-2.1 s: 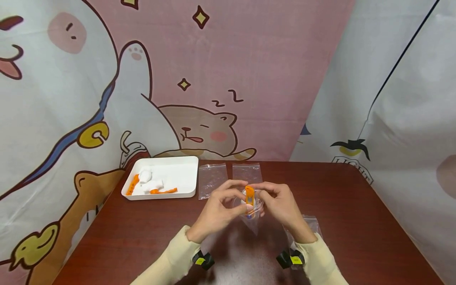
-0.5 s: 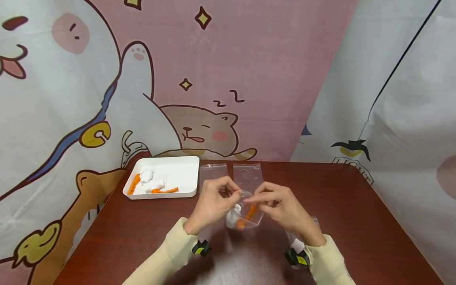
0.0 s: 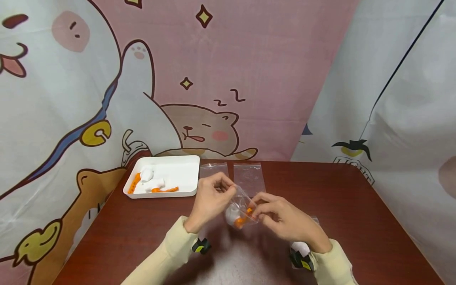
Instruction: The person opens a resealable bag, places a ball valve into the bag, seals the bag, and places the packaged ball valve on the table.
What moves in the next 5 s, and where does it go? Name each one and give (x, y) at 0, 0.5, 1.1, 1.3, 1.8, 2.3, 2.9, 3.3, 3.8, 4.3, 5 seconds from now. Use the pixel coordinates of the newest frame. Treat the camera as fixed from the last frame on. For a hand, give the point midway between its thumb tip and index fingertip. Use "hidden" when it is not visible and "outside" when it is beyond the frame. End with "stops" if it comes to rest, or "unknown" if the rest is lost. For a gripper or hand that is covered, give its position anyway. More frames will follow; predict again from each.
white ball valve with orange handle: (237, 216) (249, 222) (259, 217) (253, 214) (248, 211) (245, 208) (240, 210) stops
clear resealable bag: (242, 207) (245, 211) (253, 208) (251, 206) (250, 204) (251, 202) (247, 204) (246, 207) stops
left hand: (238, 188) (232, 189) (237, 200) (239, 198) (239, 189) (240, 190) (247, 190) stops
right hand: (260, 220) (263, 208) (272, 194) (273, 193) (274, 191) (275, 186) (266, 192) (257, 195) stops

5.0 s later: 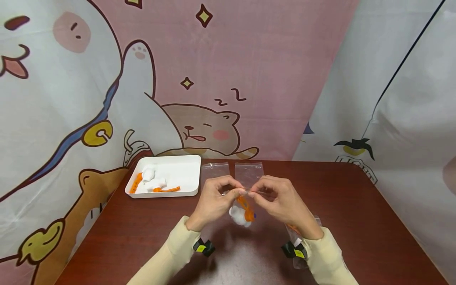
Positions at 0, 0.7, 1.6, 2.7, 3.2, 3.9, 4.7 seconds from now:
white ball valve with orange handle: (243, 213) (243, 212) (240, 212) (236, 210) (234, 208) (201, 197) (223, 205)
clear resealable bag: (244, 208) (245, 207) (245, 206) (243, 204) (242, 203) (212, 192) (233, 199)
left hand: (250, 191) (249, 192) (246, 190) (240, 189) (236, 187) (208, 176) (228, 183)
right hand: (255, 197) (258, 198) (263, 199) (269, 199) (271, 198) (299, 195) (262, 187)

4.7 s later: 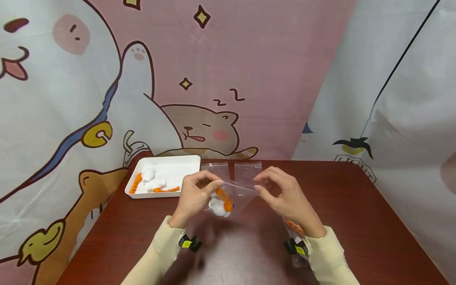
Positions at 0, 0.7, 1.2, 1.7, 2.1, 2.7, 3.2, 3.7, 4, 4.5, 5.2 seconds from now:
white ball valve with orange handle: (222, 204) (232, 210) (232, 211) (232, 210) (227, 207) (225, 206) (226, 206) (231, 210) (236, 209) (243, 214) (261, 220)
clear resealable bag: (232, 199) (235, 204) (235, 206) (236, 204) (234, 202) (234, 199) (236, 199) (240, 202) (245, 201) (248, 204) (265, 207)
left hand: (227, 183) (239, 188) (240, 189) (239, 187) (234, 185) (229, 182) (229, 182) (234, 183) (237, 181) (237, 182) (216, 179)
right hand: (261, 186) (242, 192) (243, 193) (248, 195) (254, 196) (264, 197) (267, 198) (266, 196) (261, 194) (257, 194) (274, 193)

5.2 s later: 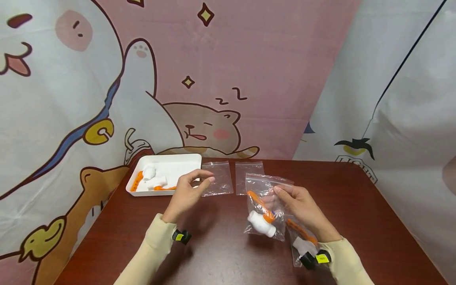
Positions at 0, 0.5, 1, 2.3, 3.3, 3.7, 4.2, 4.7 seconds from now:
white ball valve with orange handle: (263, 219) (270, 227) (268, 239) stops
clear resealable bag: (266, 207) (273, 215) (270, 228) (271, 232) stops
left hand: (218, 178) (200, 186) (197, 190) stops
right hand: (275, 193) (282, 202) (277, 213) (278, 212) (278, 186) (267, 176) (256, 179) (258, 187)

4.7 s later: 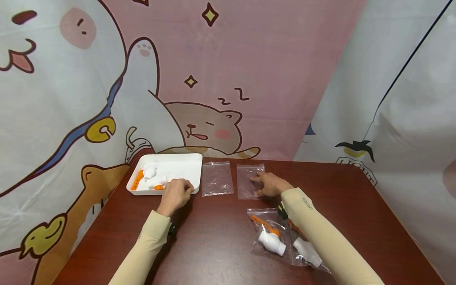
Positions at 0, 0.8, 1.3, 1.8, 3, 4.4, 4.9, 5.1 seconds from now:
clear resealable bag: (252, 181) (255, 186) (254, 186) (253, 187) (255, 185) (262, 182) (252, 190) (245, 194)
left hand: (197, 190) (197, 189) (198, 189) (197, 189) (197, 189) (205, 188) (225, 180) (230, 179)
right hand: (258, 187) (265, 169) (264, 175) (263, 179) (264, 169) (280, 171) (269, 181) (264, 185)

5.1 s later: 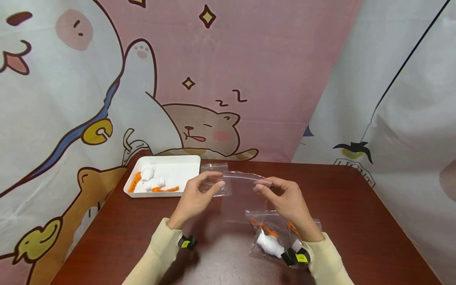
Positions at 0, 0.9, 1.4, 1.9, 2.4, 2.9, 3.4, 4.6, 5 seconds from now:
clear resealable bag: (242, 196) (236, 213) (237, 212) (237, 199) (241, 201) (242, 203) (243, 203) (246, 198) (246, 199)
left hand: (228, 181) (241, 194) (242, 190) (244, 195) (249, 197) (247, 201) (243, 204) (231, 204) (231, 203)
right hand: (262, 188) (253, 198) (255, 197) (255, 195) (248, 201) (249, 199) (256, 201) (267, 201) (264, 197)

